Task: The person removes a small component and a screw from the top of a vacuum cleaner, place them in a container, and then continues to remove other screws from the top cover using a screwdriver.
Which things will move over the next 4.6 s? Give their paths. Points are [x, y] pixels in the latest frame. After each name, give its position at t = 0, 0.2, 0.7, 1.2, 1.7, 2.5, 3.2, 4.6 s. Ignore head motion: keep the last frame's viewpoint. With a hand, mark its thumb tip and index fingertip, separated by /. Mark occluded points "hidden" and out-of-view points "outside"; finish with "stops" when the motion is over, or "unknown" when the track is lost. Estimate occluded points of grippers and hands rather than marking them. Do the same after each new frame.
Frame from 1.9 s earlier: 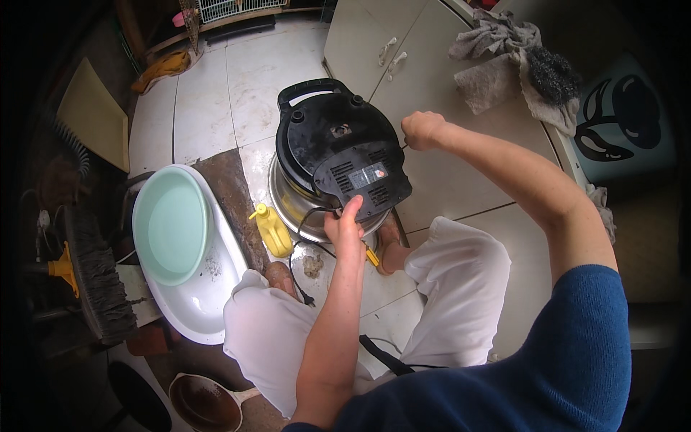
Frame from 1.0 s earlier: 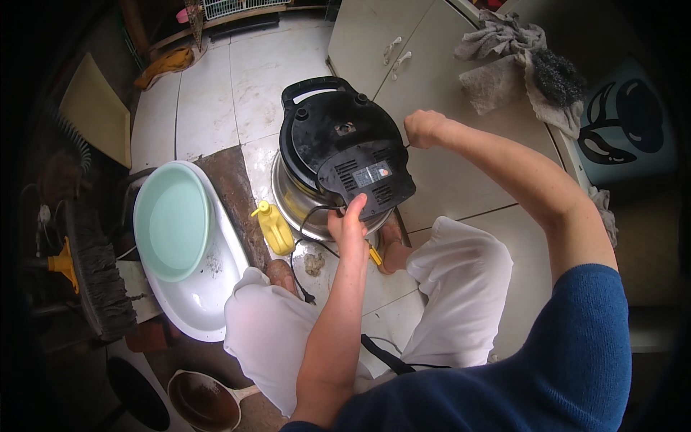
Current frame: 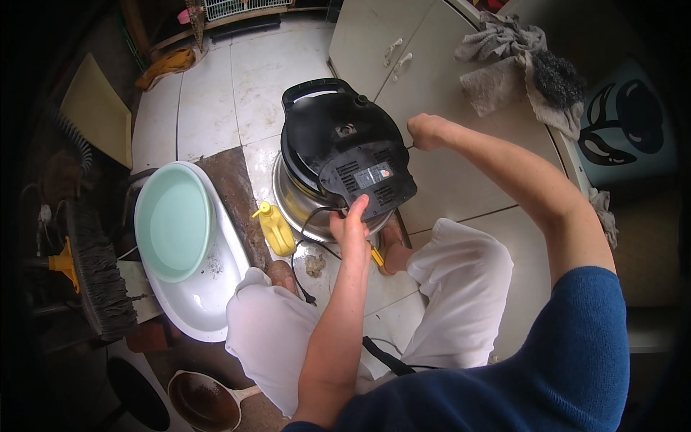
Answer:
small black-handled screwdriver: [413, 146] [413, 144] [410, 143] [412, 144] [428, 134] [422, 143] [402, 149] [607, 244]
right hand: [422, 144]/[417, 142] [421, 137]/[413, 133] [415, 148]/[412, 140] [422, 138]/[411, 134] [432, 133]/[430, 133] [425, 139]/[425, 139] [410, 147]/[407, 146] [608, 245]/[611, 235]

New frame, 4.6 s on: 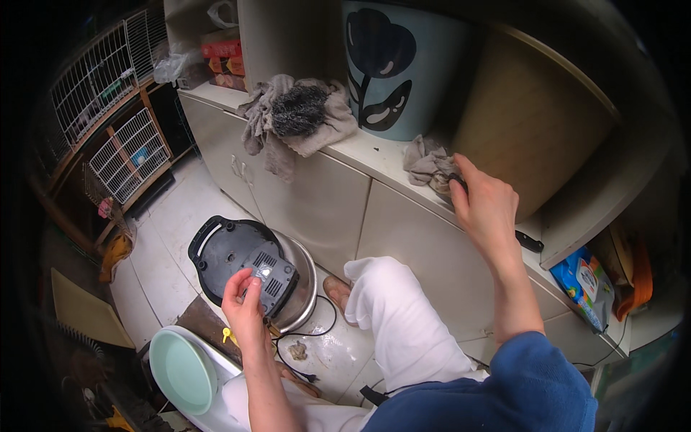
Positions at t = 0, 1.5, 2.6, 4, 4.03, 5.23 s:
small black-handled screwdriver: [459, 181] hidden hidden hidden hidden [282, 229]
yellow-handled screwdriver: hidden [268, 298] [228, 290] [307, 341] stops
small crumpled grey rag: [428, 160] [229, 265] [259, 248] [265, 318] [265, 318] [274, 319]
left hand: [256, 280]/[249, 271] [216, 265]/[223, 257] [261, 245]/[254, 240] [251, 311]/[261, 315] [251, 311]/[261, 315] [263, 305]/[264, 310]
right hand: [459, 182]/[459, 169] [254, 272]/[241, 260] [280, 263]/[286, 265] [286, 261]/[294, 264] [286, 261]/[294, 263] [278, 228]/[284, 225]

